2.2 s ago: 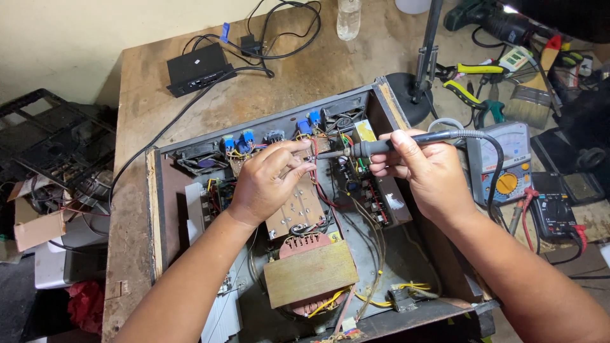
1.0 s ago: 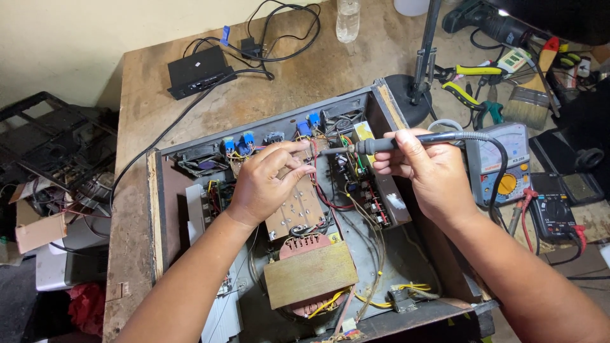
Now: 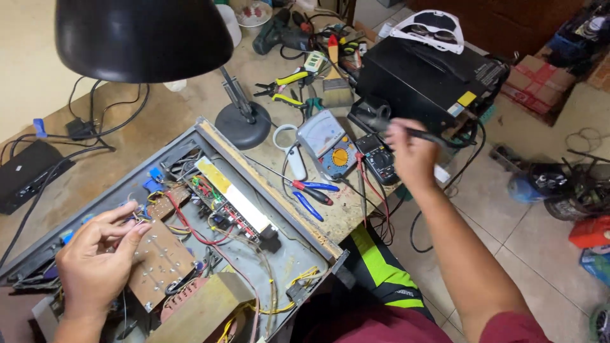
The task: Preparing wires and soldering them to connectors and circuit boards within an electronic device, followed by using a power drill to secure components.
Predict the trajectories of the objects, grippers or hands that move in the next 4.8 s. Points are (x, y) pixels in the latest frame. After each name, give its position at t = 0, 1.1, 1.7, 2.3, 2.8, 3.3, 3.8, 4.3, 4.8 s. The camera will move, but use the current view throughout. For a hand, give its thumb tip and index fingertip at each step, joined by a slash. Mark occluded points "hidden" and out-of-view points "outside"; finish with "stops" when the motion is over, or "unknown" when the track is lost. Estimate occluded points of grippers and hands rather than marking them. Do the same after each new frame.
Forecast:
grey soldering iron: (389, 126) (352, 150) (351, 152) (186, 187) (191, 178) (196, 176) (197, 181) (193, 163) (113, 182)
thin solder wire: (140, 219) (129, 238) (107, 254) (42, 237) (80, 247) (87, 239) (115, 238) (98, 236) hidden
left hand: (144, 222)/(131, 231) (137, 234)/(121, 248) (118, 249)/(101, 259) (21, 244)/(41, 232) (75, 252)/(70, 252) (84, 239)/(84, 241) (115, 243)/(111, 243) (95, 240)/(96, 242) (88, 232)/(94, 240)
right hand: (401, 127)/(397, 123) (360, 153)/(360, 140) (363, 160)/(364, 144) (204, 173)/(196, 173) (200, 163)/(196, 171) (203, 162)/(200, 167) (204, 167)/(201, 171) (202, 152)/(199, 151) (120, 226)/(116, 205)

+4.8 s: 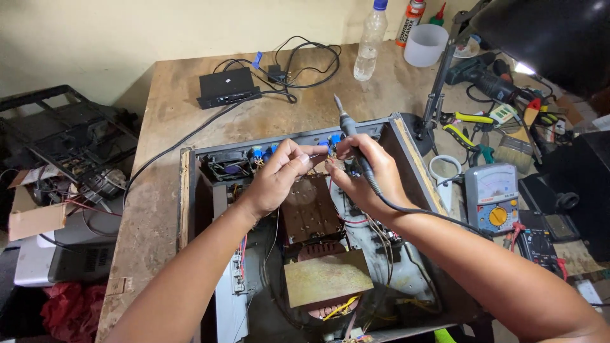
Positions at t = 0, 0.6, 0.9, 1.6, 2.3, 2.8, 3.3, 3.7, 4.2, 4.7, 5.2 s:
grey soldering iron: (351, 131) (355, 131) (352, 128) (399, 170) (396, 175) stops
thin solder wire: hidden hidden hidden (318, 170) (329, 173) stops
left hand: (305, 156)/(302, 164) (313, 164)/(308, 169) (310, 168)/(307, 172) (318, 171)/(312, 171) (324, 175)/(316, 175) (324, 177)/(316, 176) stops
right hand: (331, 166)/(341, 149) (334, 169)/(343, 143) (336, 167)/(341, 146) (418, 170)/(405, 163) (413, 170)/(402, 169) (410, 170)/(397, 171) stops

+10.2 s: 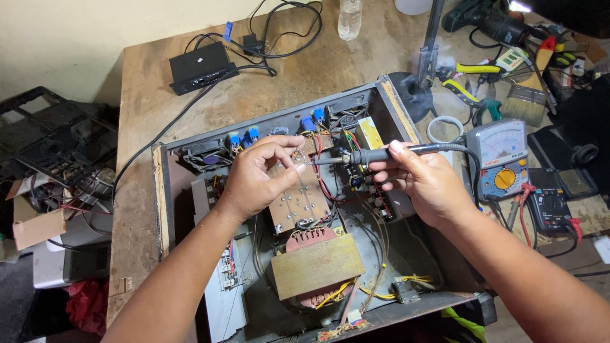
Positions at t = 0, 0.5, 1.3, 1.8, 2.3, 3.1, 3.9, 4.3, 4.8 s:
grey soldering iron: (374, 155) (374, 155) (373, 155) (373, 155) (374, 155) (374, 155) (379, 154) (528, 141) outside
thin solder wire: (306, 165) (305, 166) (306, 166) (306, 166) (305, 165) (306, 165) (302, 162) (301, 164) (286, 160)
left hand: (302, 170)/(292, 171) (300, 170)/(291, 171) (300, 171)/(290, 172) (301, 170)/(291, 173) (300, 170)/(290, 172) (301, 170)/(290, 172) (298, 168)/(289, 169) (296, 166)/(289, 172) (280, 164)/(276, 172)
right hand: (392, 145)/(377, 154) (392, 145)/(377, 155) (392, 145)/(377, 155) (391, 145)/(376, 155) (392, 144)/(376, 155) (393, 144)/(376, 154) (396, 144)/(381, 152) (572, 148)/(541, 141) outside

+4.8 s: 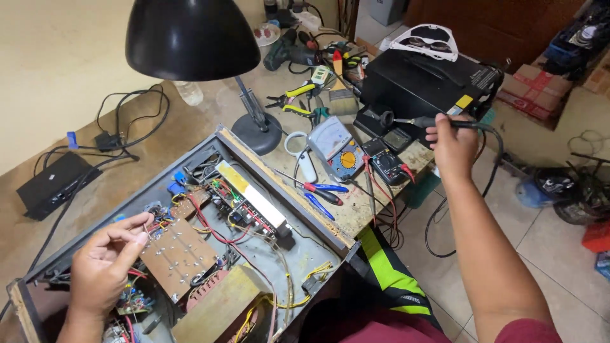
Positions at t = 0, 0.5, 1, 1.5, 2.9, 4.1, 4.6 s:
grey soldering iron: (431, 122) (404, 122) stops
thin solder wire: (147, 231) (145, 232) (90, 276) hidden hidden hidden hidden
open amplifier chassis: (195, 276) (195, 276) (195, 276) (195, 276) (195, 276) (195, 276) (165, 288)
left hand: (143, 237)/(140, 246) (140, 239)/(139, 247) (89, 285)/(88, 297) outside outside outside outside
right hand: (441, 115)/(436, 120) (394, 125)/(393, 125) (356, 184)/(352, 173) (365, 233)/(339, 227) (348, 229)/(324, 239) (283, 292)/(269, 256) (267, 167)/(267, 177)

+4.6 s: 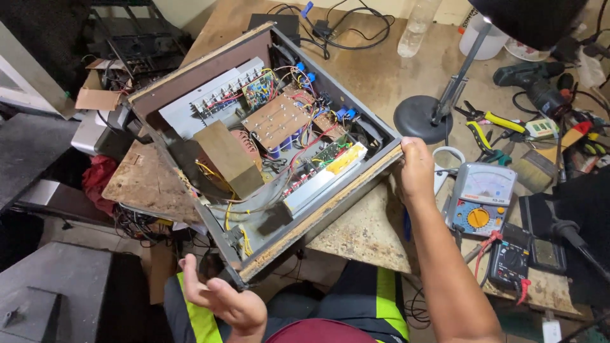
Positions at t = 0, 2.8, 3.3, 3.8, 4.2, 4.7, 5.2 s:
open amplifier chassis: (262, 148) (256, 160) (249, 158) (234, 160) (234, 170) (234, 170) (233, 161)
teal cordless drill: hidden hidden hidden outside (514, 307) (398, 299) (385, 324)
left hand: (209, 282)/(190, 263) (175, 171)/(165, 156) (179, 164)/(175, 156) (174, 170)/(173, 163) (172, 173)/(173, 166) (181, 176)/(184, 176) (281, 213)/(275, 227)

